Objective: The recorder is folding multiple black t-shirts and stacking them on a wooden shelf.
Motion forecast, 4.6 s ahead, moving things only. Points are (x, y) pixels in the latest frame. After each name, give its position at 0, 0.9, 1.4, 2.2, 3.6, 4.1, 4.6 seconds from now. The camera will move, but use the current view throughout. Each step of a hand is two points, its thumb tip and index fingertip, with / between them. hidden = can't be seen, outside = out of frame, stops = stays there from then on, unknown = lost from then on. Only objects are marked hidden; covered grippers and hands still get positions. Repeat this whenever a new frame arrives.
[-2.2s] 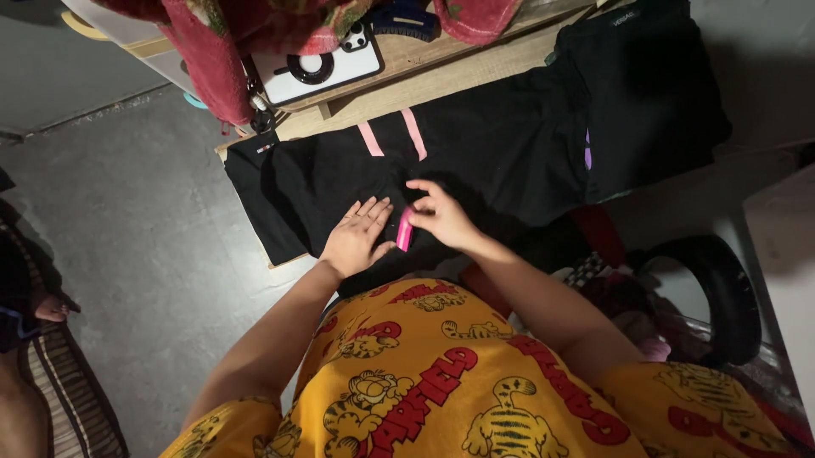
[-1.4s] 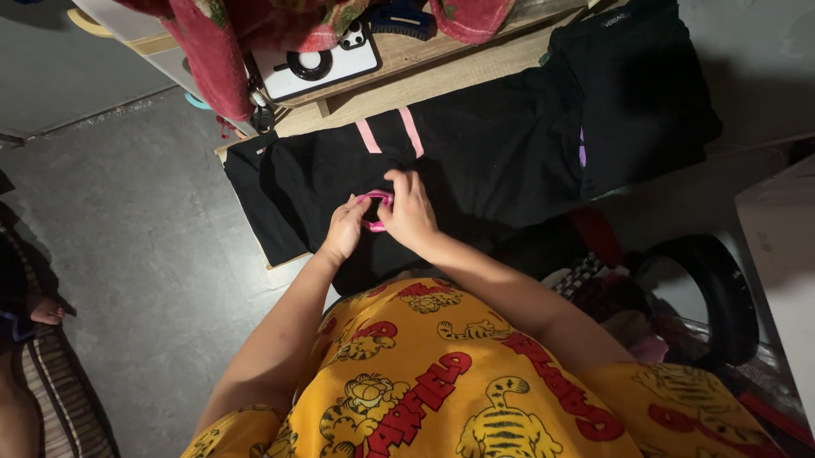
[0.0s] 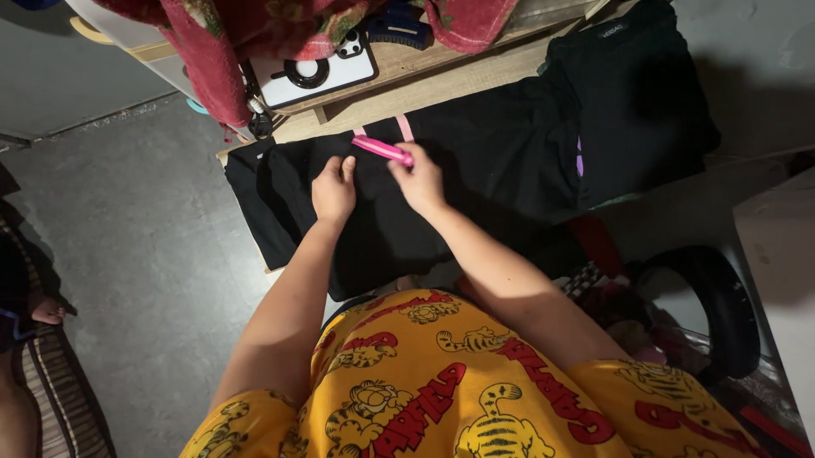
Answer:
black Barbie polo shirt with pink stripes: (407, 184) (413, 183) (429, 183) (426, 190) (416, 153) (422, 154) (415, 146)
left hand: (354, 157)/(347, 168) (416, 214)/(407, 165) (390, 285)/(404, 262) (383, 295)/(377, 322) (310, 190)/(285, 195) (421, 190)/(413, 150) (413, 189)/(407, 152)
right hand: (386, 166)/(400, 147) (435, 181)/(448, 153) (596, 200)/(581, 203) (582, 202)/(602, 190) (575, 108)/(592, 98) (456, 166)/(460, 131) (545, 76)/(545, 66)

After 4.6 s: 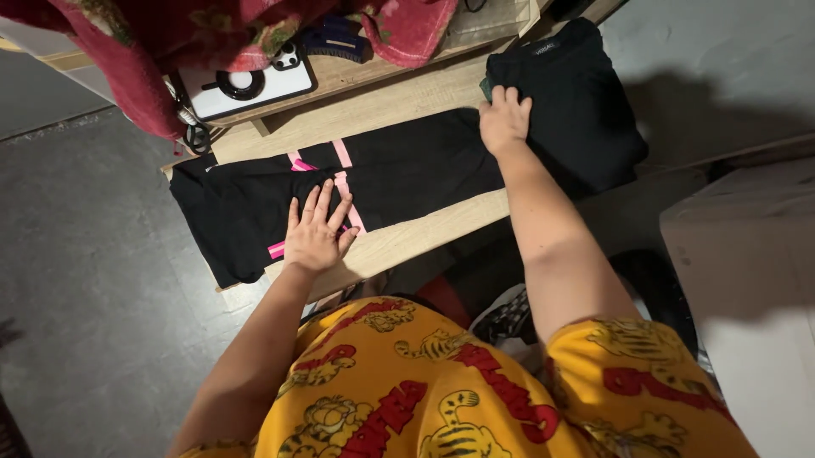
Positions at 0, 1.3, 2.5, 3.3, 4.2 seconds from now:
black Barbie polo shirt with pink stripes: (359, 184) (352, 183) (357, 191) (348, 194) (441, 177)
left hand: (356, 231)/(348, 194) (386, 227)/(368, 178) (204, 229)/(246, 230) (206, 241)/(219, 231) (388, 227)/(375, 176)
right hand: (487, 110)/(487, 101) (438, 179)/(461, 146) (480, 153)/(514, 137) (482, 139)/(484, 132) (590, 126)/(595, 100)

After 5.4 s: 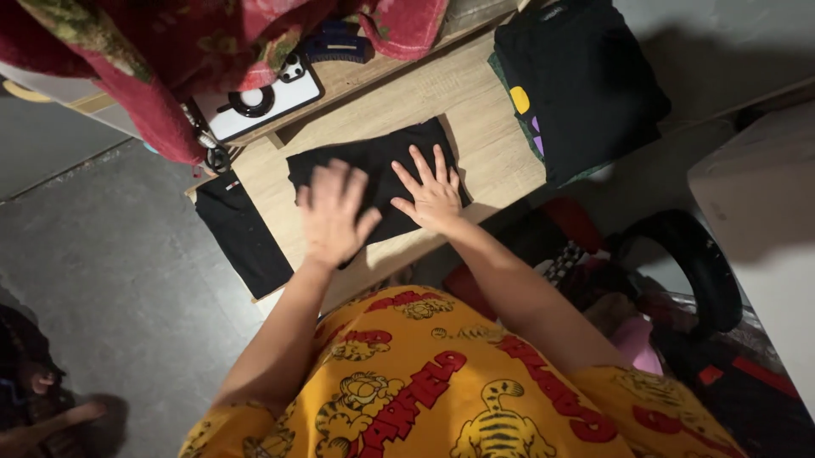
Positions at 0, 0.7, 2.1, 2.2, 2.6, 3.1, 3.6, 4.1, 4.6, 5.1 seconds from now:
black Barbie polo shirt with pink stripes: (377, 181) (379, 221) (351, 188) (354, 191) (346, 206) stops
black shorts with repeated pink Barbie print: hidden hidden hidden hidden hidden hidden hidden (585, 297) (581, 300) (610, 337)
pink garment: (637, 343) (637, 343) (637, 343) (637, 343) (637, 343) (673, 438) (636, 413) stops
left hand: (367, 204)/(338, 168) (329, 204)/(337, 158) (420, 252)/(402, 197) (436, 272)/(425, 217) (481, 416)/(487, 388) (516, 405)/(518, 393) (565, 333)/(565, 316) (574, 312)/(575, 303) (580, 312)/(567, 314) (649, 316)/(629, 328)
right hand: (394, 201)/(395, 163) (438, 177)/(433, 155) (480, 304)/(508, 288) (511, 348)/(544, 341) outside/(627, 454) outside/(654, 439) (585, 352)/(586, 343) (561, 341)/(568, 331) (550, 333)/(561, 323) (584, 310)/(600, 313)

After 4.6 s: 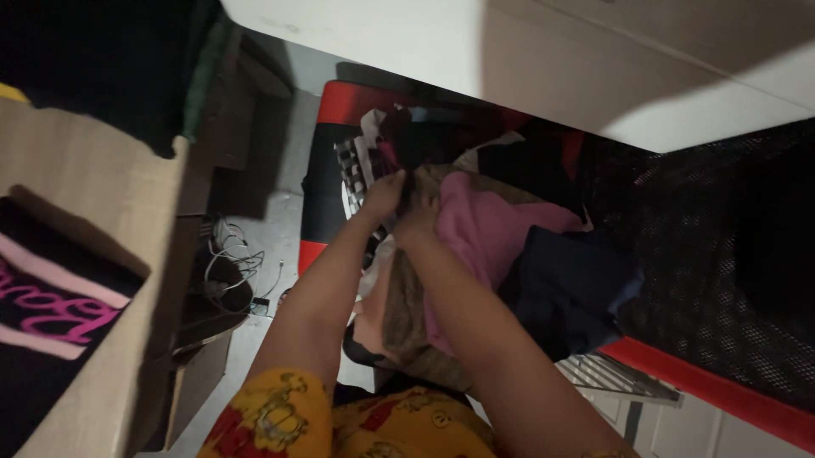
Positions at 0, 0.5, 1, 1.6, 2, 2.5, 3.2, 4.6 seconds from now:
black Barbie polo shirt with pink stripes: (53, 312) (53, 312) (53, 312) (53, 312) (88, 282) (135, 243) (71, 209) (27, 382)
black shorts with repeated pink Barbie print: (397, 153) (326, 294) outside outside hidden outside outside outside
left hand: (401, 171)/(402, 178) (344, 212)/(356, 232) outside outside outside outside outside outside
right hand: (396, 219)/(403, 193) (394, 172)/(414, 157) (294, 344)/(221, 348) outside outside (80, 284)/(115, 239) outside (58, 389)/(74, 366)

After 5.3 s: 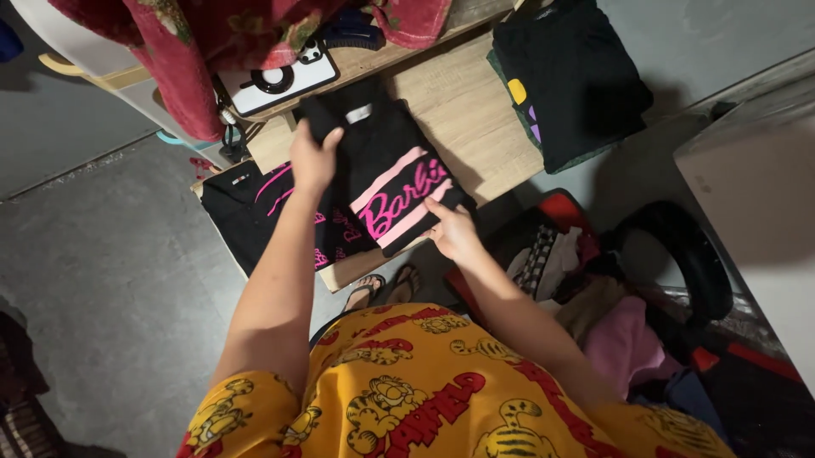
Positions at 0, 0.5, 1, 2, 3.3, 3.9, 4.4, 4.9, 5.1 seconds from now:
black Barbie polo shirt with pink stripes: (382, 172) (397, 169) (398, 162) (398, 162) (535, 236) (640, 136) stops
black shorts with repeated pink Barbie print: (312, 216) (312, 216) (309, 215) (381, 161) (515, 169) (605, 74) (581, 84) stops
left hand: (338, 133)/(314, 128) (285, 170)/(244, 163) (280, 242)/(288, 233) (416, 185)/(404, 147) (502, 176)/(501, 149) (610, 58)/(592, 71) (721, 46)/(748, 6) (690, 72)/(710, 31) (684, 83)/(699, 43)
right hand: (427, 200)/(428, 191) (445, 206)/(458, 196) (368, 196)/(362, 168) (424, 155)/(432, 127) (566, 178)/(573, 154) (684, 53)/(696, 48) (713, 56)/(738, 40) (654, 92)/(703, 78) (649, 116)/(696, 105)

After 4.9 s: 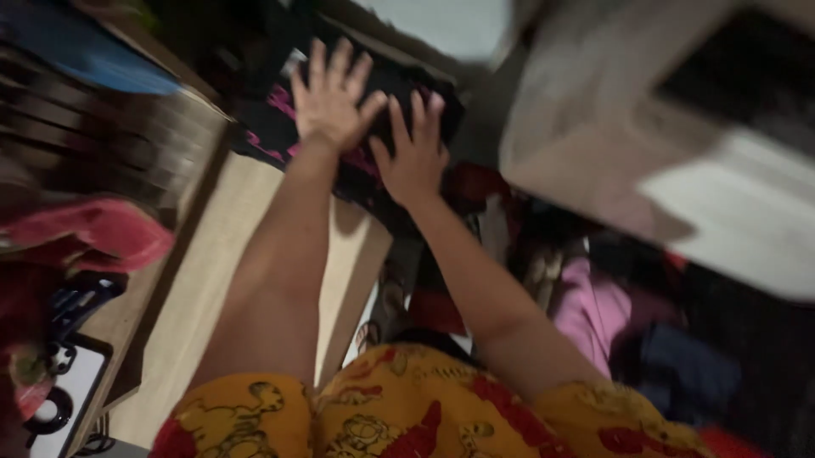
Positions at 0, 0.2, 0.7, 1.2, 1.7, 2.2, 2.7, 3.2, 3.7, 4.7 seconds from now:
black t-shirt with white lettering: hidden hidden hidden (672, 438) (651, 432) (655, 455) outside (500, 448) (455, 450) (432, 396)
navy blue garment: (685, 375) (685, 375) (685, 375) (700, 387) (682, 389) (699, 420) (594, 407) (604, 359) outside outside
pink garment: (596, 312) (596, 312) (596, 312) (596, 312) (598, 412) outside outside stops
left hand: (382, 101)/(363, 58) (388, 112)/(366, 73) (473, 324)/(461, 286) (522, 381)/(517, 361) (559, 371)/(524, 363) (547, 419)/(527, 411) (554, 423)/(549, 405) (455, 410)/(481, 403) (418, 393)/(441, 377) (315, 407)/(338, 392)
right hand: (372, 143)/(393, 103) (389, 161)/(411, 121) (503, 322)/(523, 299) (607, 376)/(662, 363) (666, 401)/(675, 391) (675, 410)/(673, 395) (589, 398)/(583, 393) (626, 367)/(635, 357) outside/(495, 451) (561, 243)/(548, 263)

